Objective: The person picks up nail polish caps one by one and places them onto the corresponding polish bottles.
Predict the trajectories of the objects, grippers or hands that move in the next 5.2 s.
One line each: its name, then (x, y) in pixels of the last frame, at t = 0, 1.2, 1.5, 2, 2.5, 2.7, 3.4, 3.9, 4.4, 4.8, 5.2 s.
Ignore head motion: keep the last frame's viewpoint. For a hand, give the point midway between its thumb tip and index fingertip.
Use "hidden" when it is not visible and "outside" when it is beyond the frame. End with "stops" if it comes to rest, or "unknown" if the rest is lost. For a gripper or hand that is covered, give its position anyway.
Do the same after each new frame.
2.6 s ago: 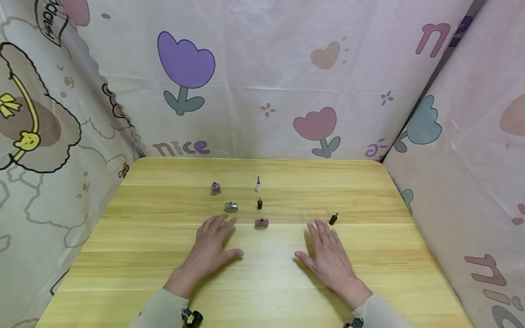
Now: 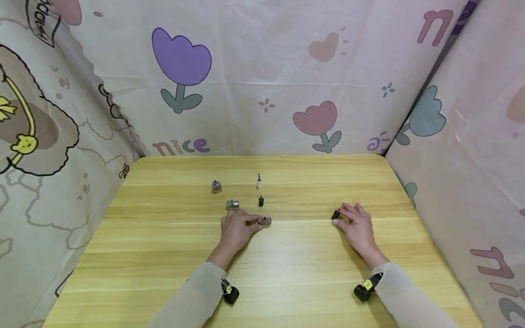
black brush cap of the pink polish: (336, 214) (329, 211) (321, 213) (310, 215) (299, 218) (296, 219) (293, 220) (291, 218) (290, 219) stops
right hand: (333, 217) (327, 215) (318, 218) (305, 219) (293, 222) (291, 224) (289, 223) (287, 222) (285, 222) stops

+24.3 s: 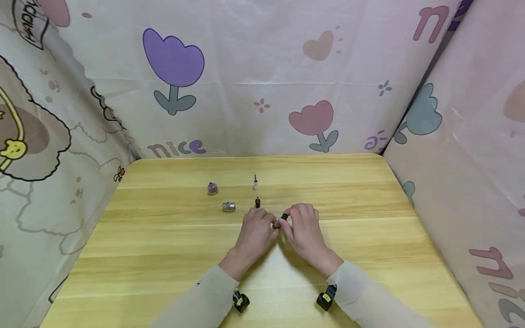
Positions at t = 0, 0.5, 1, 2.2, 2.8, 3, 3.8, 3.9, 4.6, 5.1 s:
pink nail polish bottle: (277, 224) (285, 222) (292, 221) (329, 207) (352, 203) (352, 203) hidden hidden (351, 202) (351, 202)
black brush cap of the pink polish: (285, 217) (292, 216) (299, 214) (337, 199) (361, 195) (361, 195) hidden hidden (357, 196) (357, 196)
left hand: (272, 229) (280, 226) (286, 223) (287, 233) (287, 233) (287, 233) (281, 231) (276, 231) (211, 218) (217, 208)
right hand: (278, 219) (286, 217) (293, 216) (332, 201) (357, 197) (357, 197) (344, 191) (337, 192) (276, 207) (267, 214)

